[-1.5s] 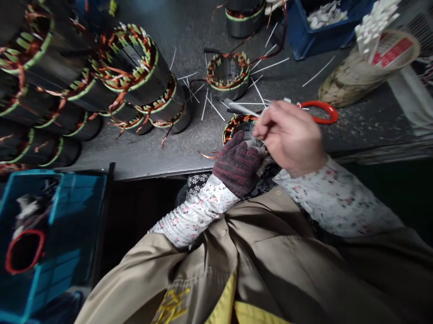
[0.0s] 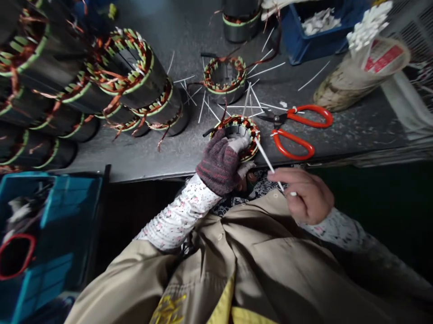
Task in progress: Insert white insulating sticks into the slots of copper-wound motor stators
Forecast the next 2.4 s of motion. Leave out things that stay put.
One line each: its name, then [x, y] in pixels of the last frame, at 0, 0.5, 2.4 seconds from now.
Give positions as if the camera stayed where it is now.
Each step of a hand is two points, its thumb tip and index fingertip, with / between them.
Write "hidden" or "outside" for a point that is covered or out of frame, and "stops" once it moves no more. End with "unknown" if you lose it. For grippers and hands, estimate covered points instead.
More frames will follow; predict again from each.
left hand: [253, 162]/[250, 144] [253, 162]/[254, 131] [251, 167]/[246, 158]

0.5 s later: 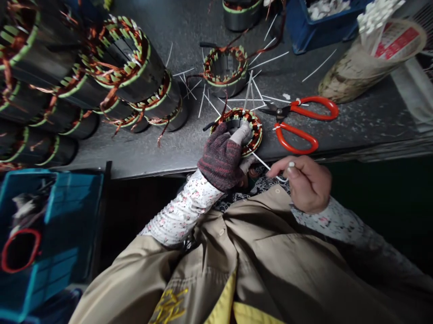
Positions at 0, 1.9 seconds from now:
left hand: [254, 157]/[255, 124] [252, 162]/[247, 153]

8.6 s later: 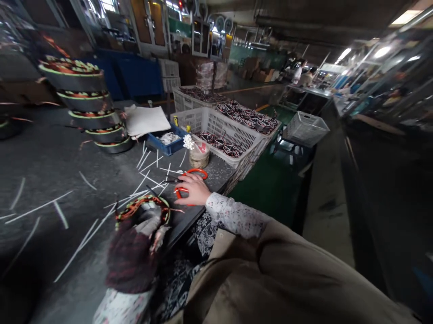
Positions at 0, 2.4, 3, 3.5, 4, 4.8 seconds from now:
left hand: [161, 227]/[162, 217] [167, 257]/[162, 251] [167, 223]/[162, 217] [173, 218]/[158, 203] [173, 219]/[152, 203] [173, 218]/[151, 203]

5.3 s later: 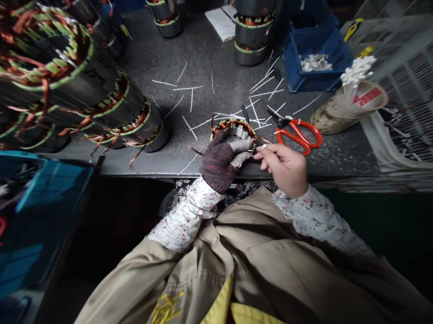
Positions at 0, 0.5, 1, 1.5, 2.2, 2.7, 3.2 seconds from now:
copper-wound motor stator: [233, 138] [232, 138] [232, 138] [234, 141] [245, 143] [253, 141] [232, 140]
white insulating stick: [256, 153] [253, 156] [259, 158] [265, 159] [286, 127] hidden hidden
left hand: [246, 150]/[250, 138] [247, 153]/[252, 148] [247, 156]/[254, 148] [251, 157]/[245, 125] [233, 159]/[240, 154] [246, 165]/[248, 159] [248, 160]/[243, 154]
right hand: [261, 151]/[254, 155] [257, 155]/[257, 165] [252, 158]/[257, 171] [284, 149]/[292, 172] [243, 160]/[246, 163] [351, 100]/[358, 103] unknown

